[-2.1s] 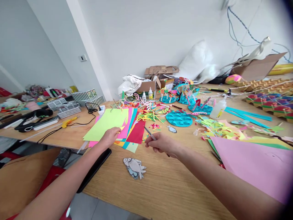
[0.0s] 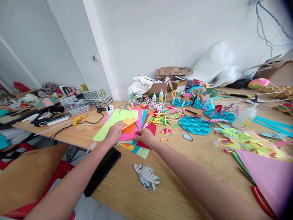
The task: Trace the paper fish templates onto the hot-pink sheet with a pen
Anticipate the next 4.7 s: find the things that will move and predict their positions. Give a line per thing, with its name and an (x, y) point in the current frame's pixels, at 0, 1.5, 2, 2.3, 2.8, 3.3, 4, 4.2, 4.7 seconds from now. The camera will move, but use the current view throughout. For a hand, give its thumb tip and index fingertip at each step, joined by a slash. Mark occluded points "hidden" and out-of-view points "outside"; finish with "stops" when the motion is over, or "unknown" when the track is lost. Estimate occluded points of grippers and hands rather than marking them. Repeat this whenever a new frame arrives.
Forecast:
clear ballpoint pen: (139, 130) hidden hidden (139, 131) (139, 134) (144, 137) (152, 140) (157, 143) (166, 153)
left hand: (120, 127)/(128, 125) (130, 142)/(132, 134) (130, 141)/(133, 133) (124, 145)/(131, 134) (122, 143)/(131, 138) (130, 142)/(129, 139) (129, 138)/(129, 141) (128, 137)/(128, 140) (129, 135)/(128, 131)

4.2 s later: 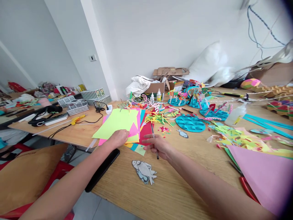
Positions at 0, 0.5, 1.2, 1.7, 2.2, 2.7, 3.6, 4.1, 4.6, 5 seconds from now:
clear ballpoint pen: (154, 140) (163, 149) (164, 150) (162, 149) (152, 141) (145, 137) (142, 125) (139, 122) (147, 111) (182, 82)
hot-pink paper sheet: (135, 127) (135, 127) (135, 127) (135, 127) (135, 127) (135, 127) (130, 129) (126, 129) (131, 130) (141, 106)
left hand: (127, 136)/(127, 138) (127, 133)/(127, 129) (127, 134)/(130, 134) (128, 130)/(128, 132) (129, 129)/(129, 130) (127, 128)/(129, 130) (118, 134)/(124, 130) (115, 128)/(117, 130) (120, 130)/(122, 131) (124, 126)/(126, 123)
right hand: (144, 141)/(144, 137) (153, 151)/(150, 146) (153, 150)/(151, 147) (152, 150)/(149, 147) (141, 142)/(140, 139) (137, 135)/(135, 131) (133, 128)/(134, 128) (134, 130)/(131, 127) (143, 121)/(139, 118) (164, 92)/(158, 84)

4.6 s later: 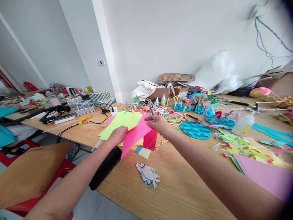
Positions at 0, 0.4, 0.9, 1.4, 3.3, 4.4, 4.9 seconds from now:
clear ballpoint pen: (153, 115) (188, 90) hidden hidden outside (241, 156) (219, 143)
hot-pink paper sheet: (136, 133) (147, 111) (215, 110) hidden (246, 217) (216, 192) (213, 186)
left hand: (125, 132)/(126, 133) (130, 129)/(131, 126) (145, 117)/(149, 114) (239, 164)/(241, 112) (199, 219)/(201, 204) (185, 213)/(189, 187) unknown
right hand: (148, 125)/(144, 121) (171, 99)/(165, 91) outside/(281, 77) outside (278, 191)/outside (232, 155)/(234, 163) (220, 147)/(212, 146)

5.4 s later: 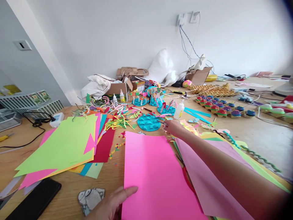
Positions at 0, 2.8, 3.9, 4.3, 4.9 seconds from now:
clear ballpoint pen: (165, 124) (182, 136) (178, 133) (186, 184) (191, 210)
hot-pink paper sheet: (156, 177) (158, 189) (154, 196) stops
small blue-white paper fish: (141, 133) (93, 141) (89, 152) stops
left hand: outside/(138, 190) (93, 143)/(99, 139) (90, 183)/(99, 176) (86, 204)/(93, 196) (87, 198)/(85, 206)
right hand: (165, 127)/(163, 128) (170, 135)/(180, 137) (173, 138)/(173, 137) (180, 188)/(175, 181) (190, 207)/(180, 189)

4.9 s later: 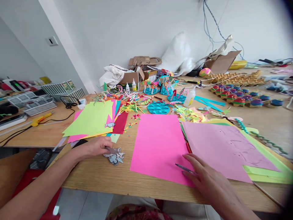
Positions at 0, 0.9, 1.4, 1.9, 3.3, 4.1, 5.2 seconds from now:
clear ballpoint pen: (188, 170) (185, 169) (181, 164) (182, 160) (205, 175) (198, 175) (225, 167)
slender gray paper fish: (113, 152) (132, 159) (141, 159) (141, 150) (179, 157) (183, 163) (182, 162)
left hand: (111, 152)/(110, 156) (130, 160)/(128, 163) (140, 158)/(145, 153) (142, 152)/(139, 156) (167, 147)/(172, 146) (164, 174)/(171, 162) (173, 169)/(181, 168)
right hand: (187, 167)/(181, 157) (187, 168)/(179, 158) (188, 165)/(178, 154) (186, 160)/(178, 152) (186, 170)/(183, 166) (192, 176)/(186, 176) (220, 170)/(210, 164)

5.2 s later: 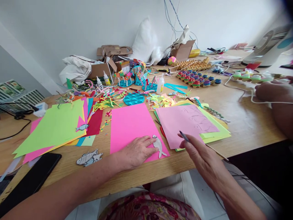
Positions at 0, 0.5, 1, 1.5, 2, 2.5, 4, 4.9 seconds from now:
clear ballpoint pen: (187, 140) (191, 149) (186, 152) (188, 156) (189, 156) (176, 162) (178, 134) (170, 131)
left hand: (151, 154)/(157, 151) (152, 155)/(158, 152) (152, 154)/(159, 151) (153, 154)/(160, 150) (153, 159)/(160, 152) (154, 158)/(161, 151) (156, 155)/(160, 147) (158, 157)/(160, 148)
right hand: (183, 143)/(177, 140) (186, 140)/(179, 132) (179, 142)/(172, 135) (182, 147)/(174, 139) (179, 149)/(176, 141) (174, 153)/(167, 152) (164, 133)/(163, 134) (158, 137)/(158, 138)

